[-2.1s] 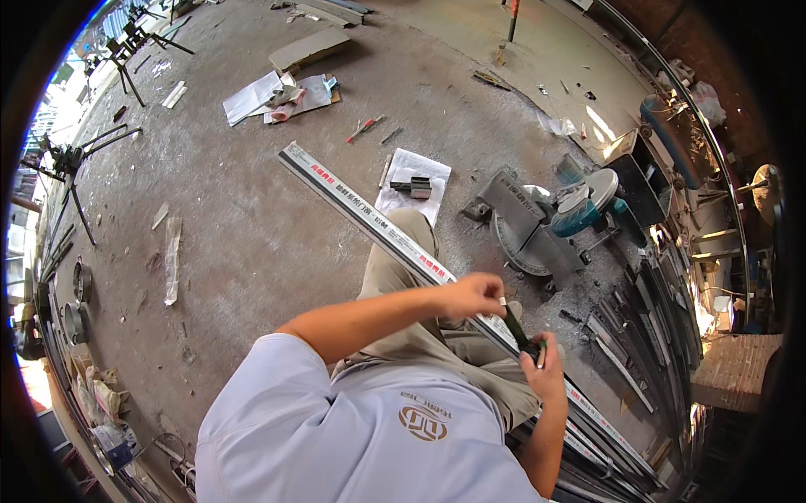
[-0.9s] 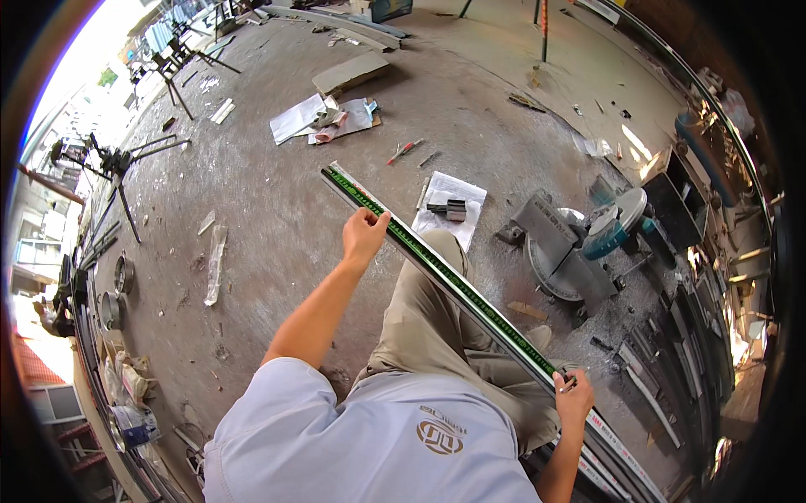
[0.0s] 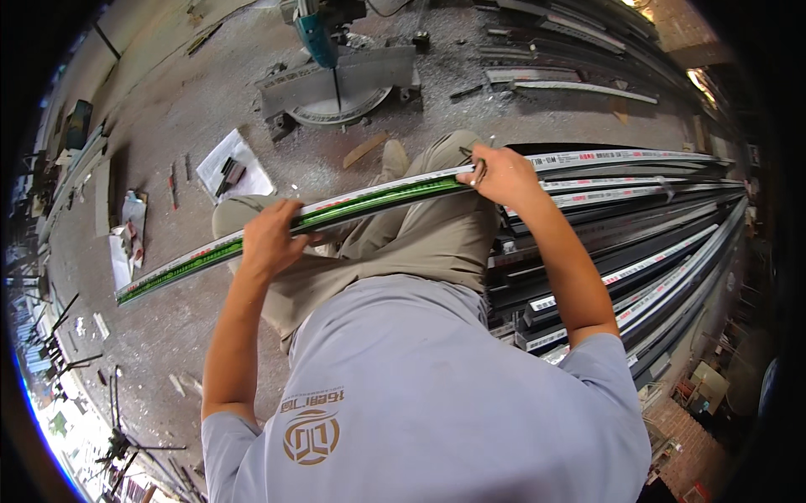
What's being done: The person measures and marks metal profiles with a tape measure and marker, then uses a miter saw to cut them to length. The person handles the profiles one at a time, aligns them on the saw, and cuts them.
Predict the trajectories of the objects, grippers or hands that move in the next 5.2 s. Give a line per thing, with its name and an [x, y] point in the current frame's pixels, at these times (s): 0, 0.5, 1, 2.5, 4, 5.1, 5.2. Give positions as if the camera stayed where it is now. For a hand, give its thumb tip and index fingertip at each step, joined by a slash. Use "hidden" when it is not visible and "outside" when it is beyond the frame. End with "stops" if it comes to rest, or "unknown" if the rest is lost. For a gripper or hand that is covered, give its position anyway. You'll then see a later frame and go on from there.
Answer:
long metal profile with printed white film: [422, 182] [401, 193] [426, 187] [433, 191] [421, 192] stops
black tape measure with green blade: [485, 172] [472, 182] [472, 180] [515, 180] stops
green marker pencil: [469, 153] [457, 157] [460, 157] [469, 154] [462, 170] stops
left hand: [313, 236]/[300, 208] [267, 255]/[260, 221] [412, 214]/[435, 175] [374, 224]/[405, 200] stops
right hand: [462, 175]/[481, 166] [451, 187]/[470, 174] [455, 182]/[472, 171] [446, 150]/[441, 151] [437, 184]/[435, 182] stops

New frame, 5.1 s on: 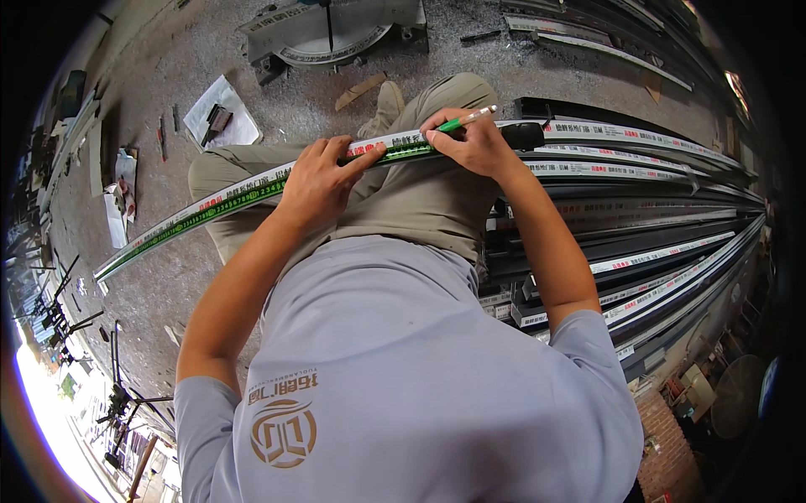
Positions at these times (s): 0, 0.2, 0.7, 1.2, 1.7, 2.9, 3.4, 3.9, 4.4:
long metal profile with printed white film: [405, 142] [405, 142] [406, 143] [405, 142] [405, 143] [425, 139] [355, 151] [335, 156] [426, 139]
green marker pencil: [460, 121] [457, 122] [453, 122] [452, 123] [452, 123] [519, 133] [536, 128] [547, 134] [521, 132]
left hand: [351, 177]/[384, 147] [349, 177]/[384, 149] [351, 176]/[384, 150] [347, 177]/[384, 151] [346, 176]/[384, 151] [346, 179]/[361, 138] [306, 187]/[298, 163] [314, 179]/[305, 157] [310, 188]/[324, 159]
right hand: [428, 136]/[427, 134] [428, 137]/[426, 135] [424, 137]/[423, 136] [425, 139]/[423, 137] [424, 138]/[423, 137] [495, 130]/[506, 104] [505, 122]/[527, 93] [514, 119]/[532, 92] [494, 138]/[516, 111]

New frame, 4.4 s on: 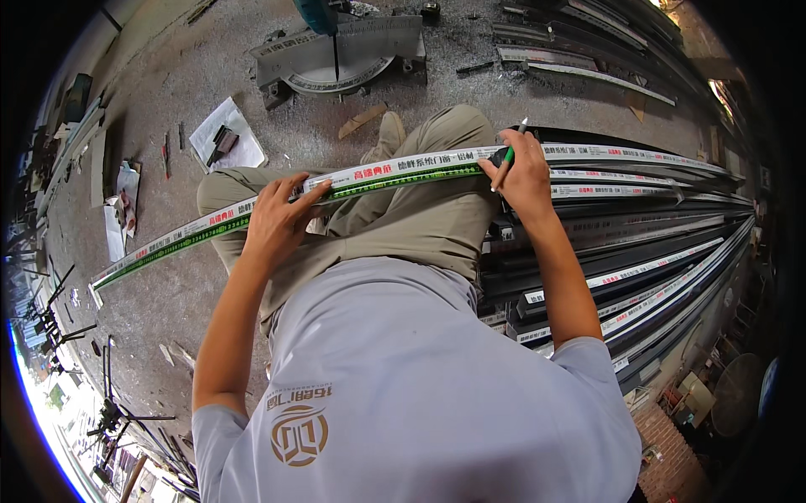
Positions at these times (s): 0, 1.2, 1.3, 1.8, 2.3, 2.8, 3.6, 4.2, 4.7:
long metal profile with printed white film: [422, 163] [373, 170] [373, 169] [362, 173] [351, 138] [368, 68] [382, 48] [401, 51] [414, 43]
black tape measure with green blade: [504, 158] [495, 160] [498, 158] [505, 169] [431, 202] [339, 154] [358, 142] stops
green marker pencil: [509, 155] [504, 158] [508, 158] [511, 167] [439, 201] [388, 157] [347, 124] stops
left hand: [313, 209]/[327, 181] [306, 207]/[308, 175] [314, 206]/[312, 173] [310, 209]/[300, 174] [296, 177]/[269, 159] [282, 109]/[259, 96] [269, 85]/[243, 73] [249, 99]/[221, 70] [262, 81]/[243, 60]
right hand: [484, 162]/[503, 135] [483, 155]/[496, 134] [486, 154]/[500, 133] [492, 165]/[503, 143] [408, 211]/[417, 188] [324, 163]/[343, 142] [402, 107]/[420, 93] [402, 55]/[435, 57] [415, 48]/[447, 49]

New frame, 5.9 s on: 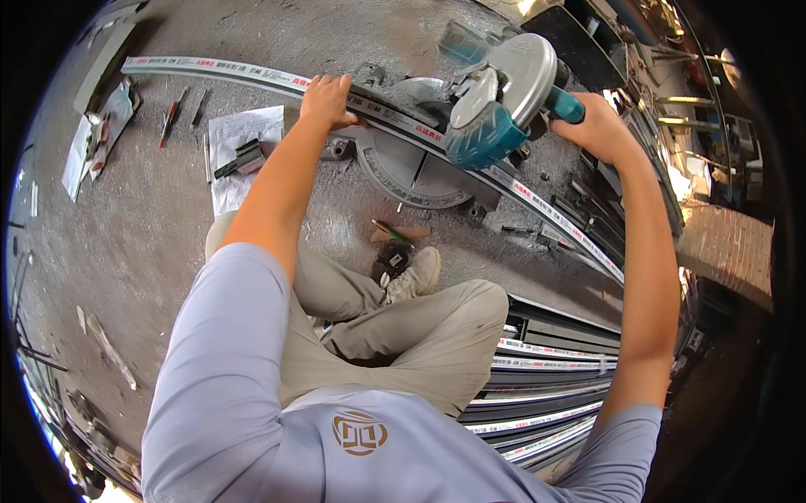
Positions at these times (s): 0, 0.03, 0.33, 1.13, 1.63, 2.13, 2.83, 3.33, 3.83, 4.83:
teal and silver miter saw: [504, 101] [503, 100] [500, 100] [500, 98] [501, 100] [469, 140] stops
left hand: [359, 121]/[346, 86] [358, 121]/[346, 86] [362, 121]/[353, 80] [341, 118]/[359, 73] [372, 124]/[347, 80] stops
right hand: [556, 124]/[566, 121] [556, 124]/[566, 121] [560, 126]/[569, 122] [559, 127]/[568, 122] [562, 128]/[573, 124] [509, 204]/[521, 190] [496, 215]/[506, 197] [491, 219]/[506, 199] [491, 216]/[503, 198] [501, 211]/[510, 190]

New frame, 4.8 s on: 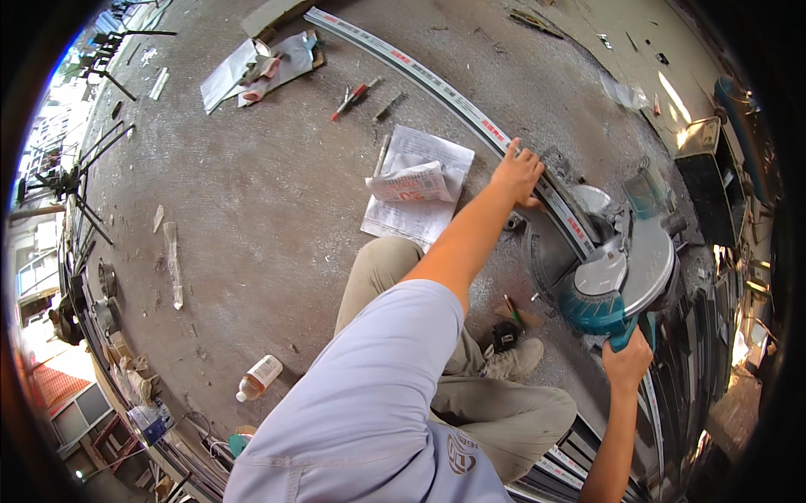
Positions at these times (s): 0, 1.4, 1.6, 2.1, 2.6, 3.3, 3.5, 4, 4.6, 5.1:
long metal profile with printed white film: [582, 241] [640, 368] stops
short metal profile piece with printed white film: hidden [452, 96] [449, 96] [491, 123] [511, 154] [416, 200] [293, 191] [209, 251] [214, 307] [214, 307]
teal and silver miter saw: [620, 274] [605, 276] [600, 273] [618, 275] [670, 266] [668, 262] [668, 279] [644, 296] stops
left hand: [539, 207]/[535, 165] [551, 208]/[540, 159] [547, 208]/[539, 159] [549, 207]/[533, 161] [524, 200]/[513, 160] [454, 236]/[476, 231] [386, 207]/[406, 202] [238, 257]/[251, 238] [269, 287]/[271, 267] [370, 402]/[363, 367]
right hand: [613, 340]/[627, 326] [584, 332]/[598, 328] [578, 331]/[591, 326] [594, 332]/[612, 320] [679, 289]/[688, 276] [685, 271]/[698, 260] [691, 290]/[717, 272] [588, 445]/[604, 443] [553, 443]/[563, 436] [565, 465]/[568, 449]

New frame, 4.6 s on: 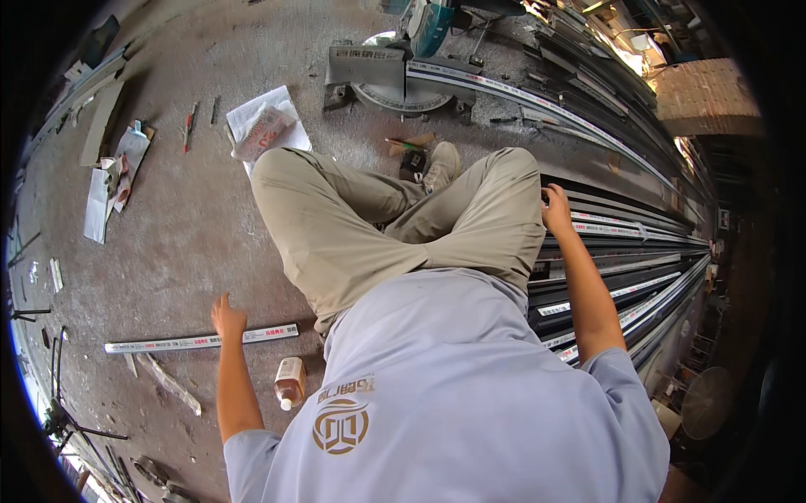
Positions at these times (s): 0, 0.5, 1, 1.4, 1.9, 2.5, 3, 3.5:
left hand: [236, 309]/[226, 293] [342, 247]/[303, 212] [358, 253]/[331, 208] [311, 261]/[264, 227] [226, 238]/[211, 203] [269, 269]/[274, 287] [267, 248]/[270, 270] [278, 243]/[283, 259]
right hand: [541, 200]/[541, 188] [555, 181]/[543, 173] [599, 210]/[582, 195] [612, 206]/[585, 197] [618, 187]/[587, 182] [532, 189]/[512, 195] [528, 197]/[512, 205] [509, 198]/[497, 205]

